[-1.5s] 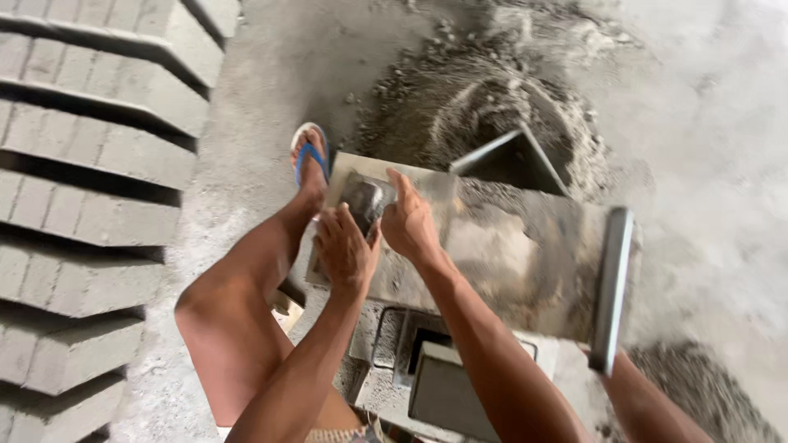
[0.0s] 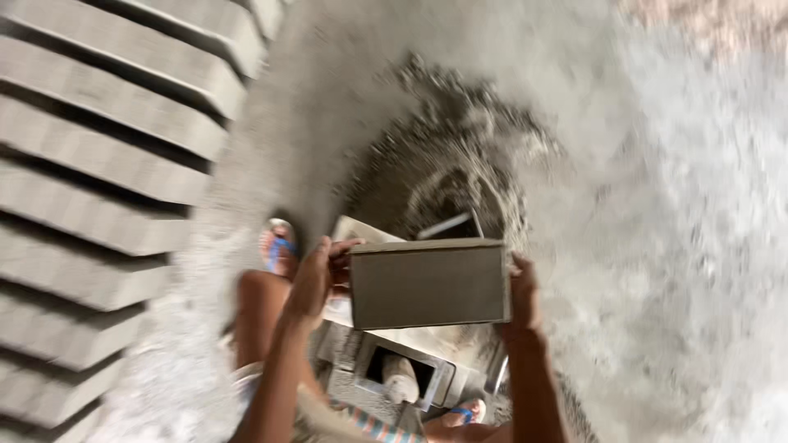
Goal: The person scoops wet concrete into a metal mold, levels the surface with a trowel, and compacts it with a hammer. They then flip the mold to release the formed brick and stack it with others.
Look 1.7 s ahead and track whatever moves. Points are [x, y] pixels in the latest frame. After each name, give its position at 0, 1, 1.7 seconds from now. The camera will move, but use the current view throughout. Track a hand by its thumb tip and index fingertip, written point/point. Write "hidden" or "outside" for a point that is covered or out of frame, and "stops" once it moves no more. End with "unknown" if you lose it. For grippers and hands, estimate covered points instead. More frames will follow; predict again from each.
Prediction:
gray concrete brick: [428, 284] outside outside
left hand: [326, 243]/[363, 249] outside outside
right hand: [512, 258]/[477, 260] outside outside

